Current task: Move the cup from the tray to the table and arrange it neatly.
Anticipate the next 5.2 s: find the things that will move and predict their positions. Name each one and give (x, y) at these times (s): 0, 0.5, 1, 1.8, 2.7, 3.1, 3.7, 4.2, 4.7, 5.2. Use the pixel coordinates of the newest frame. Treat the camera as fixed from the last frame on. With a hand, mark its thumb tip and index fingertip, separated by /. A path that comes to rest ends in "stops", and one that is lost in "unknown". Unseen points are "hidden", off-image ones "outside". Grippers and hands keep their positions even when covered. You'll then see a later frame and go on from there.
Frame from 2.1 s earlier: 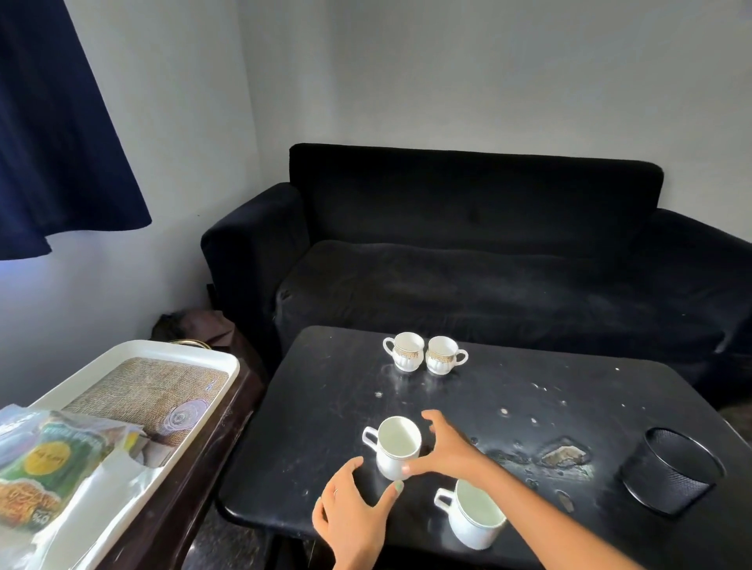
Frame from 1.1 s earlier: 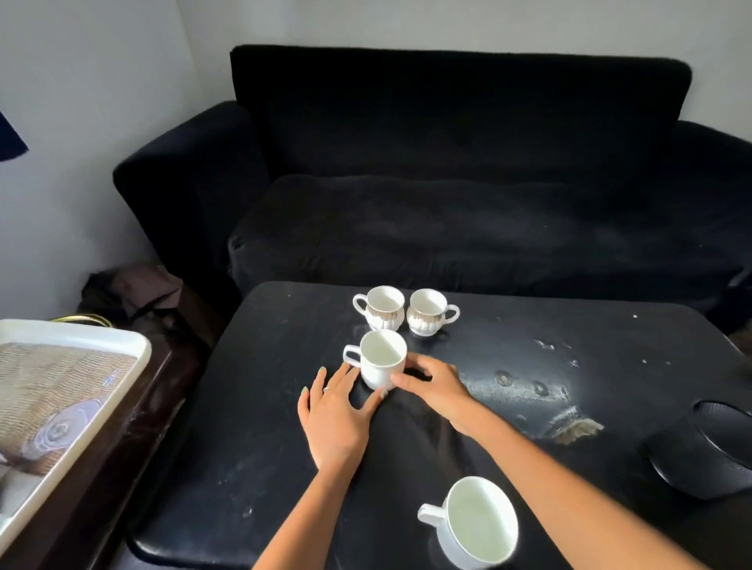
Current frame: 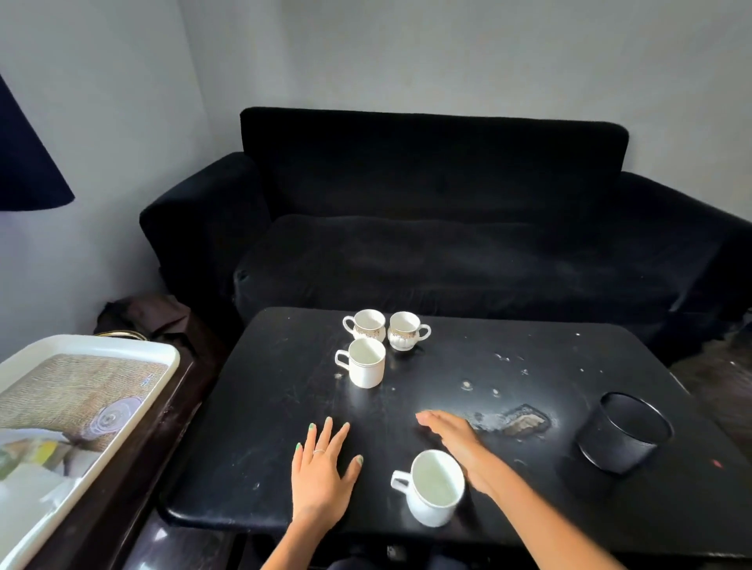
plain white mug: (434, 488) (434, 488) (426, 457) (426, 459) (412, 380) (405, 364) stops
left hand: (359, 450)/(346, 416) (400, 517)/(397, 465) (420, 534)/(414, 478) (399, 494)/(390, 464) (381, 395)/(337, 373) (373, 374)/(342, 361) (374, 374)/(344, 362) (374, 372)/(347, 366) (375, 372)/(348, 368) (376, 380)/(335, 364)
right hand: (421, 417)/(414, 420) (429, 487)/(446, 483) (446, 452)/(442, 457) (412, 490)/(442, 459) (412, 391)/(422, 360) (407, 376)/(415, 341) (391, 380)/(433, 357) (391, 378)/(429, 359) (391, 376)/(431, 359) (396, 389)/(441, 371)

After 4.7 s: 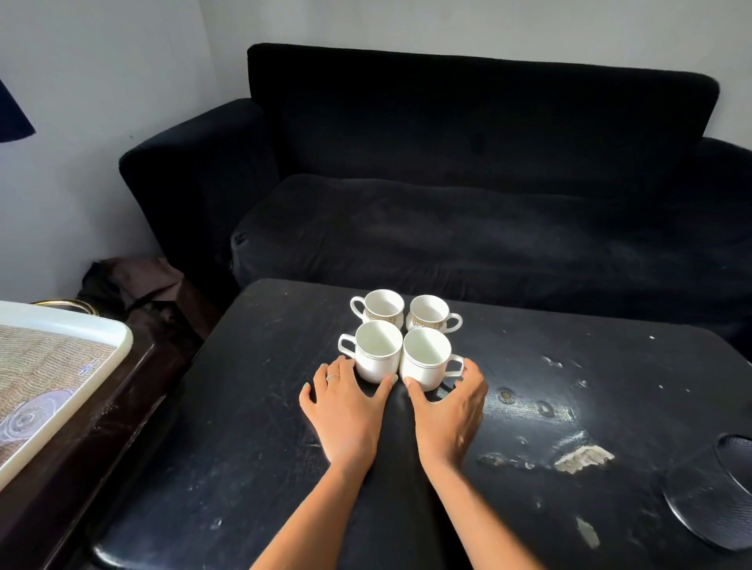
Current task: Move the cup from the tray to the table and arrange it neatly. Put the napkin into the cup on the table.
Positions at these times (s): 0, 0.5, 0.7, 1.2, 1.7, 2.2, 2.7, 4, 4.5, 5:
stack of white paper napkins: outside outside outside outside outside outside outside (140, 373) (196, 463) (279, 544)
left hand: (387, 373)/(353, 363) (387, 384)/(336, 358) (384, 421)/(338, 384) outside/(331, 489) (82, 563)/(57, 497) outside outside outside outside/(195, 543) outside
right hand: (408, 379)/(462, 361) (413, 397)/(475, 378) (423, 429)/(452, 401) (407, 537)/(419, 473) outside/(224, 490) outside outside (74, 455)/(107, 424) outside/(150, 557) (274, 526)/(257, 442)

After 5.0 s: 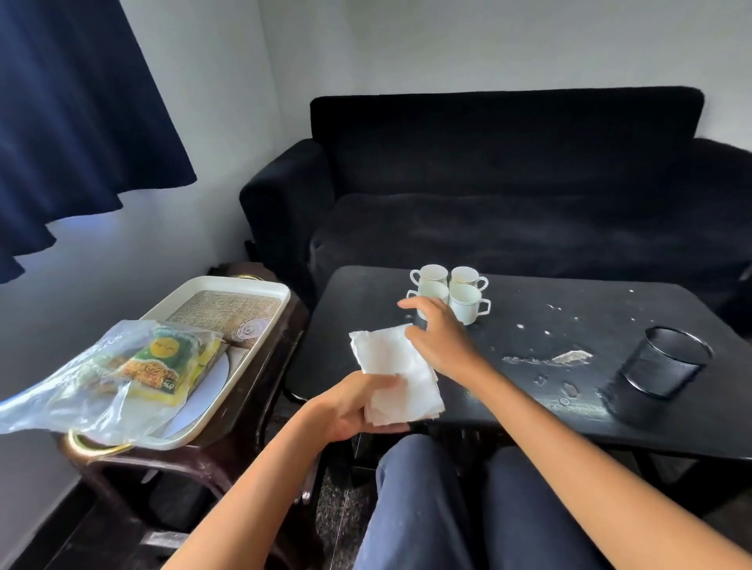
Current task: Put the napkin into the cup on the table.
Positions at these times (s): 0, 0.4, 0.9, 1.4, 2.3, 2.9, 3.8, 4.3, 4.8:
stack of white paper napkins: (397, 374) (401, 389) (391, 382) (393, 389) (386, 386) (390, 382) (448, 367) (567, 352) (668, 323)
left hand: (403, 383)/(408, 382) (403, 384)/(409, 386) (375, 355)/(392, 370) (384, 364)/(396, 378) (372, 351)/(387, 369) (374, 377)/(384, 347) (433, 382)/(433, 369) (541, 369)/(542, 355) (627, 339)/(630, 330)
right hand: (411, 326)/(398, 301) (420, 346)/(387, 332) (407, 345)/(401, 347) (389, 316)/(380, 347) (387, 373)/(384, 380) (395, 384)/(396, 358) (476, 373)/(474, 364) (592, 362)/(590, 352) (692, 335)/(693, 321)

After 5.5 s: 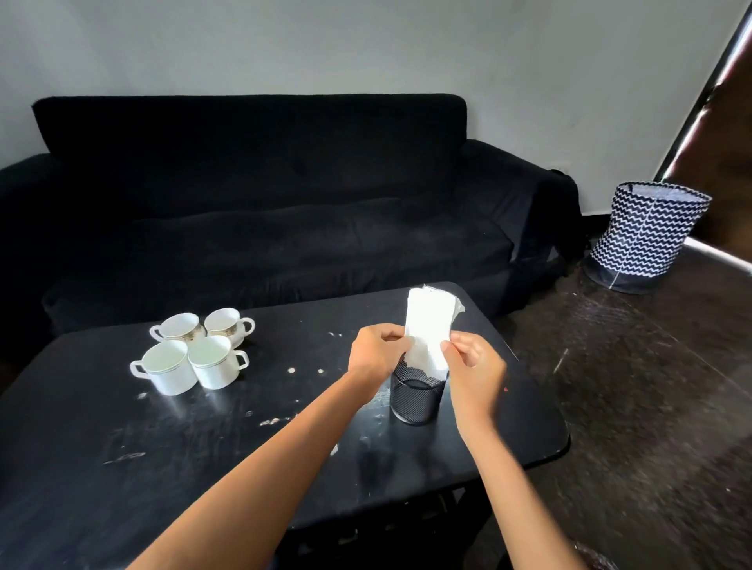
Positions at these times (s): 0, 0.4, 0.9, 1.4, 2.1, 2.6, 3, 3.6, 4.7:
stack of white paper napkins: (430, 330) (434, 350) (424, 359) (428, 359) (412, 363) (355, 369) (319, 345) (300, 319) (292, 305)
black mesh cup holder: (417, 391) (417, 391) (417, 391) (417, 391) (406, 387) (339, 384) (305, 360) (289, 333) (284, 321)
left hand: (411, 344)/(417, 343) (407, 357)/(415, 351) (402, 366)/(400, 350) (416, 376)/(423, 360) (384, 430)/(380, 398) (310, 422)/(307, 389) (286, 398)/(281, 374) (288, 365)/(258, 346) (297, 354)/(253, 338)
right hand: (445, 346)/(444, 337) (433, 371)/(436, 371) (434, 371)/(446, 381) (432, 381)/(445, 349) (408, 429)/(430, 387) (332, 421)/(364, 393) (294, 392)/(329, 366) (305, 364)/(315, 335) (307, 353)/(310, 322)

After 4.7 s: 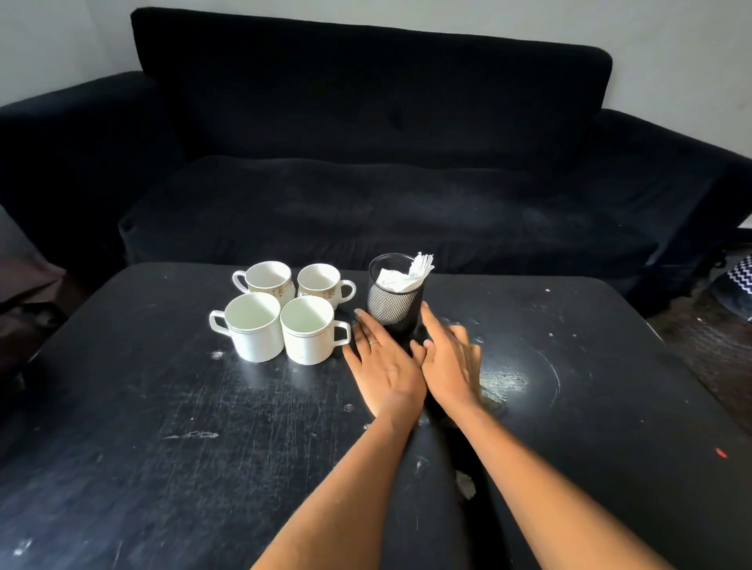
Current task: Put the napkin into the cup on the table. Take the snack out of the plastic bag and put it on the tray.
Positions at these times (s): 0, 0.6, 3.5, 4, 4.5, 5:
left hand: (407, 339)/(355, 309) (392, 360)/(368, 327) outside unknown
right hand: (419, 341)/(427, 302) (426, 362)/(421, 357) outside outside outside unknown

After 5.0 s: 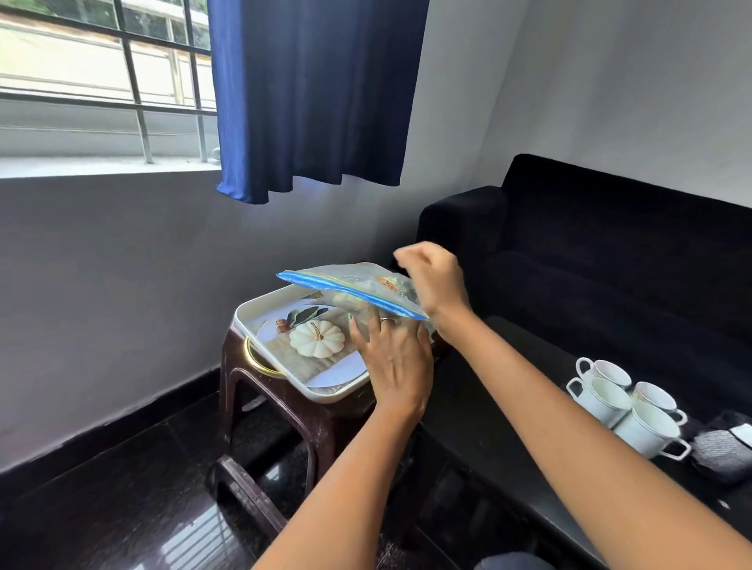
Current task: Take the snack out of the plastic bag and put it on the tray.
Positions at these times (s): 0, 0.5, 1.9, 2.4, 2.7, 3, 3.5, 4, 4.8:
clear zip bag of snacks: (362, 293) (366, 306) (424, 339) (416, 343) (407, 340) (409, 340) (409, 339) (410, 334) (412, 334)
left hand: (422, 322)/(413, 308) (418, 333)/(415, 324) (372, 328)/(369, 328) (366, 330)/(362, 333) (392, 335)/(381, 343) (404, 350)/(394, 350) (436, 346)/(444, 357) (429, 355)/(424, 357) (429, 362)/(412, 359)
right hand: (397, 252)/(393, 260) (409, 283)/(400, 286) (381, 323)/(372, 324) (384, 318)/(380, 312) (416, 332)/(403, 332) (424, 332)/(408, 330) (426, 329)/(409, 326) (444, 302)/(435, 299) (504, 306)/(487, 310)

